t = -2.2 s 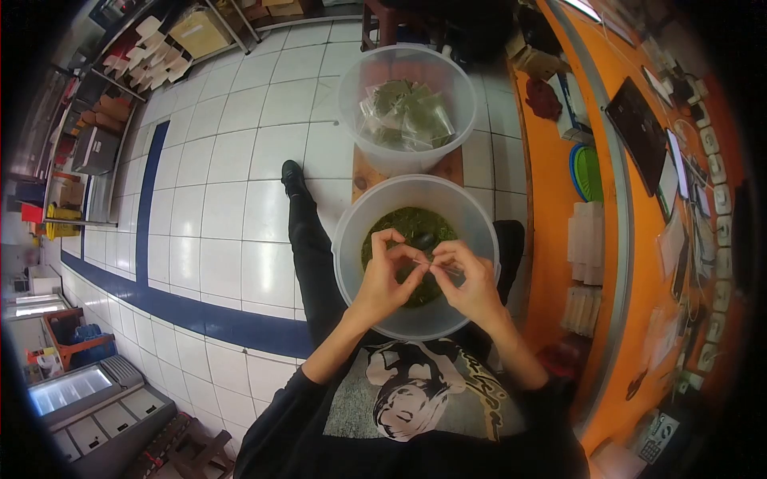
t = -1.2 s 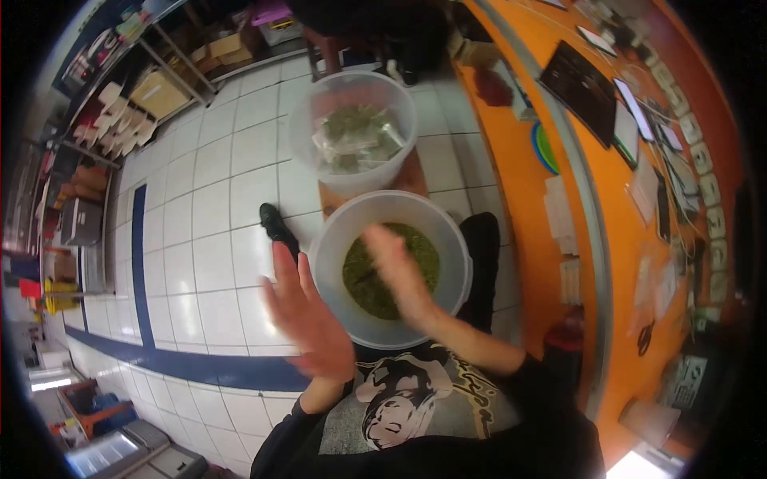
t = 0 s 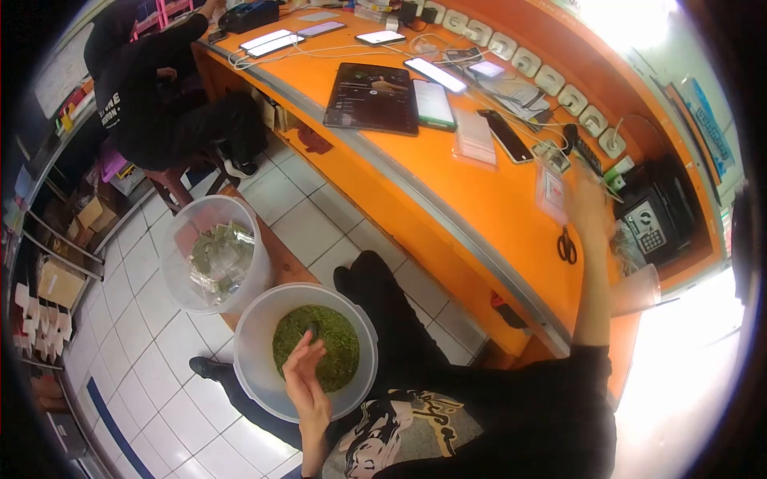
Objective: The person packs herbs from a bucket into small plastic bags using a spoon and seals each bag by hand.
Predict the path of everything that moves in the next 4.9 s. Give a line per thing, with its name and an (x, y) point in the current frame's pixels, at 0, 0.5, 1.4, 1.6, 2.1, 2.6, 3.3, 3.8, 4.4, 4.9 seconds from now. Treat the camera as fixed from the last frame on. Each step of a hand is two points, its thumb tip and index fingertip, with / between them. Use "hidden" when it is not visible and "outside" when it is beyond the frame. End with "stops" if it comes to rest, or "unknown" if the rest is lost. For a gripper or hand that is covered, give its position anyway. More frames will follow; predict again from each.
empty clear plastic wrapper: (584, 175) (594, 193) stops
large pack of zip bags: (475, 139) (477, 163) (469, 221) (469, 223) (473, 220) (475, 217) (477, 215) (500, 219) (511, 212) (504, 180)
left hand: (310, 365)/(304, 346) (320, 360)/(312, 346) (467, 261)/(456, 253) (472, 265)/(460, 255) (470, 260)/(458, 246) (490, 257)/(466, 226) (491, 256)/(466, 223) (498, 253)/(492, 218) (508, 245)/(509, 215) (533, 241)/(518, 175)
right hand: (568, 182)/(569, 167) (478, 194)/(481, 191) (486, 273)/(492, 260) (490, 268)/(494, 258) (501, 254)/(504, 235) (494, 262)/(495, 240) (499, 250)/(504, 237) (517, 262)/(518, 244) (527, 245)/(529, 229) (569, 247)/(564, 244)

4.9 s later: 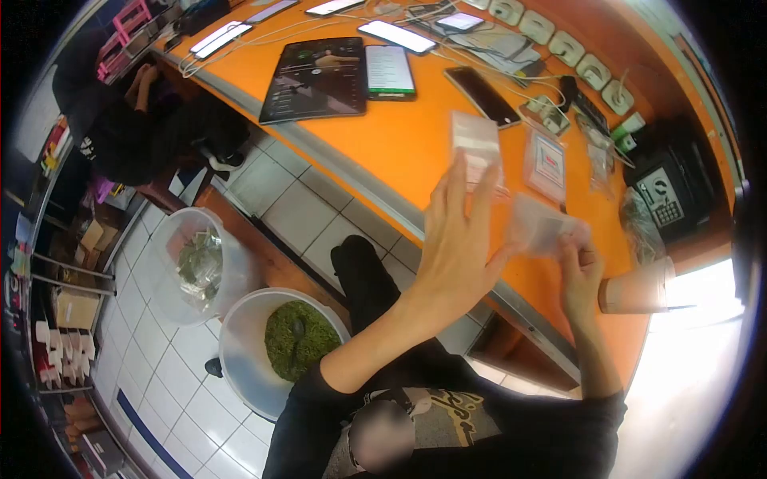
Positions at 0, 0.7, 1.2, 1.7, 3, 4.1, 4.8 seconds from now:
small bunch of empty zip bags: (542, 228) (564, 248) (536, 294) (344, 367) (371, 435) (359, 420) (308, 403)
left hand: (509, 240)/(480, 156) (534, 245)/(547, 224) (530, 290)/(535, 254) (355, 381)/(346, 352) (370, 442)/(363, 437) (357, 439)/(357, 434) (295, 411)/(290, 413)
right hand: (565, 237)/(558, 232) (541, 263)/(571, 207) (533, 295)/(536, 273) (357, 365)/(342, 327) (373, 423)/(363, 416) (362, 431)/(337, 409) (295, 411)/(288, 402)

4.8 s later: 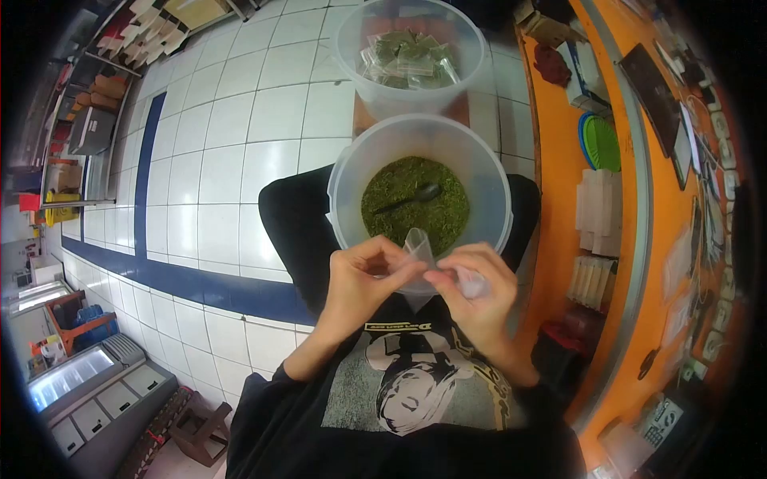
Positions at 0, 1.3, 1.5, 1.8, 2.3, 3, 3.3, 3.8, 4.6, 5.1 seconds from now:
black spoon: (412, 199) hidden hidden hidden hidden (386, 194) (372, 178) (414, 153) (489, 156) (423, 179)
small bunch of empty zip bags: (472, 283) (435, 207) (436, 183) (432, 173) (423, 178) (384, 191) (385, 166) (434, 158) (534, 173) (495, 208)
small clear zip bag: (418, 249) (409, 191) (409, 196) (401, 202) (402, 194) (263, 187) (268, 187) (267, 199) (399, 199) (404, 193)
left hand: (415, 269)/(406, 265) (412, 203)/(398, 165) (414, 216)/(422, 158) (413, 202)/(408, 148) (408, 215)/(415, 153) (264, 192)/(256, 193) (268, 192)/(255, 183) (268, 201)/(253, 189) (413, 218)/(398, 165) (419, 204)/(397, 154)
right hand: (435, 273)/(452, 261) (427, 207)/(423, 199) (423, 187)/(421, 174) (415, 190)/(411, 177) (406, 191)/(402, 172) (390, 191)/(385, 187) (369, 169)/(368, 161) (410, 146)/(413, 144) (514, 140)/(510, 140) (480, 204)/(478, 161)

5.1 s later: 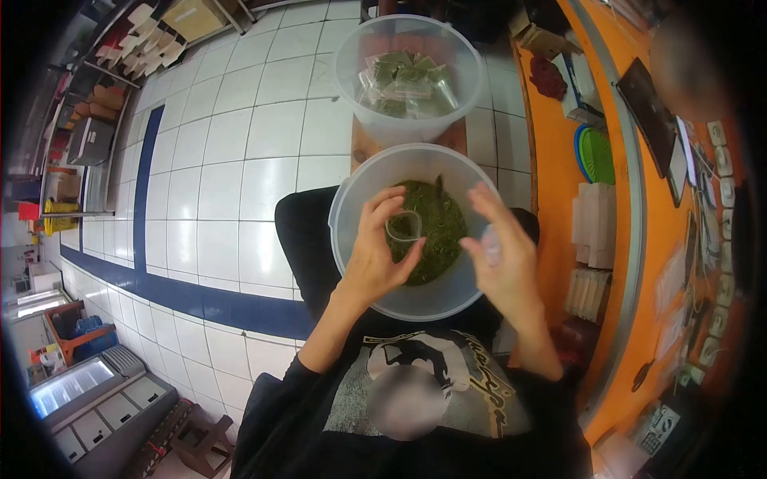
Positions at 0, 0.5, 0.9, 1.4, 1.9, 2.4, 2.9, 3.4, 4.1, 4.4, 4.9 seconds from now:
small bunch of empty zip bags: (491, 245) (487, 254) (460, 252) (518, 149) (440, 253) (446, 255) (526, 244) (458, 260) (458, 257) (445, 231) (417, 215)
small clear zip bag: (404, 229) (428, 241) (412, 242) (398, 85) hidden hidden hidden hidden hidden hidden hidden
small clear zip bag: hidden hidden hidden hidden hidden hidden (399, 228) (409, 236) (422, 246) (413, 236) (396, 229)
left hand: (418, 238)/(397, 194) (404, 242)/(385, 216) (413, 243)/(385, 216) (374, 232)/(310, 162) (411, 252)/(410, 226) (421, 262)/(422, 256) (406, 245)/(389, 228) (420, 272)/(403, 261) (407, 251)/(403, 227) (427, 258)/(428, 199) (404, 244)/(406, 196)
right hand: (477, 240)/(476, 201) (456, 246)/(454, 235) (435, 247)/(436, 228) (491, 124)/(504, 105) (421, 264)/(426, 218) (423, 273)/(434, 238) (503, 230)/(505, 231) (430, 260)/(435, 254) (442, 251)/(440, 248) (433, 227)/(424, 218) (406, 226)/(398, 208)

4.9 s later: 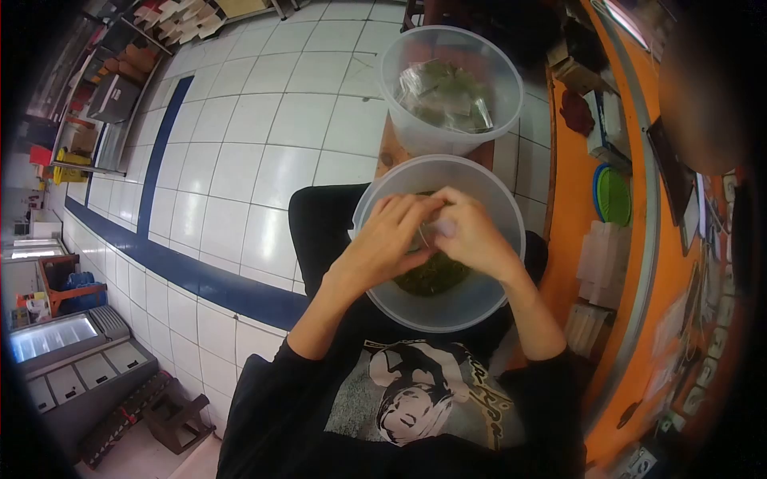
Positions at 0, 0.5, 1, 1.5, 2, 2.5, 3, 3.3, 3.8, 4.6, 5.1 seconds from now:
black spoon: hidden hidden (396, 215) (414, 209) (499, 202) (505, 232) (459, 231) stops
small bunch of empty zip bags: (445, 226) (420, 220) (402, 216) (429, 214) (532, 218) (538, 266) (487, 272) (508, 264) (467, 254) (462, 254) (516, 258)
small clear zip bag: (423, 236) (319, 213) (307, 218) (309, 220) (411, 240) (426, 232) (446, 245) (457, 247) (438, 249) hidden hidden
left hand: (429, 253)/(441, 205) (333, 222)/(314, 219) (317, 222)/(296, 223) (323, 226)/(300, 226) (424, 256)/(407, 224) (442, 249)/(426, 204) (435, 253)/(424, 215) (434, 243)/(414, 219) (431, 249)/(406, 216) (430, 238)/(428, 214) (403, 227)/(401, 220)
right hand: (433, 235)/(427, 216) (422, 243)/(425, 238) (396, 224)/(400, 217) (411, 214)/(413, 212) (516, 188)/(514, 187) (504, 238)/(510, 224) (468, 263)/(463, 248) (481, 250)/(486, 234) (447, 255)/(448, 238) (443, 265)/(451, 227) (515, 229)/(517, 224)

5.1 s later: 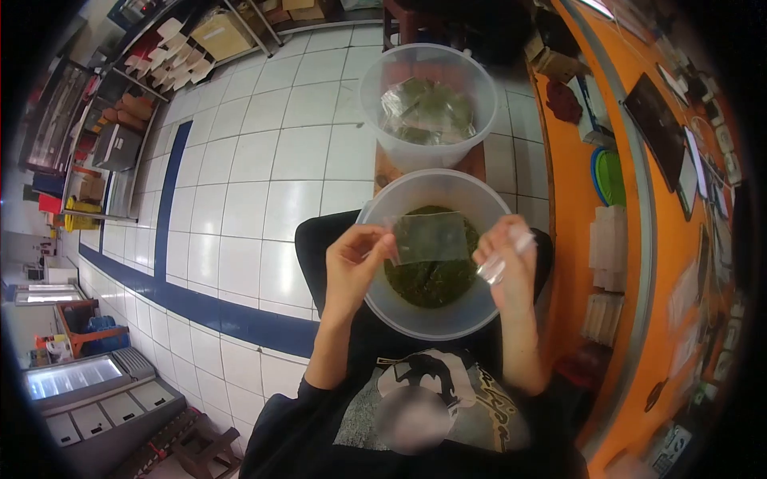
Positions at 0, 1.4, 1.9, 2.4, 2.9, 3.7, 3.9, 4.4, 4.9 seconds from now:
black spoon: (431, 262) (431, 262) (431, 262) (431, 262) (435, 239) (398, 247) (408, 217) (475, 203) (479, 219)
small bunch of empty zip bags: (505, 255) hidden hidden hidden (424, 258) (409, 237) (442, 216) (509, 212) (523, 247)
small clear zip bag: (429, 237) (416, 241) (424, 257) (333, 238) (313, 247) (305, 254) (313, 252) (395, 257) (417, 245)
left hand: (394, 242)/(392, 237) (411, 255)/(406, 226) (425, 275)/(433, 229) (338, 240)/(321, 220) (305, 249)/(296, 250) (295, 249)/(284, 250) (312, 251)/(296, 250) (414, 270)/(393, 235) (434, 263)/(411, 215)
right hand: (499, 228)/(502, 223) (435, 263)/(433, 253) (429, 265)/(422, 258) (432, 257)/(427, 256) (432, 268)/(430, 263) (403, 247)/(408, 245) (418, 217)/(421, 218) (491, 191)/(488, 194) (488, 231)/(486, 217)

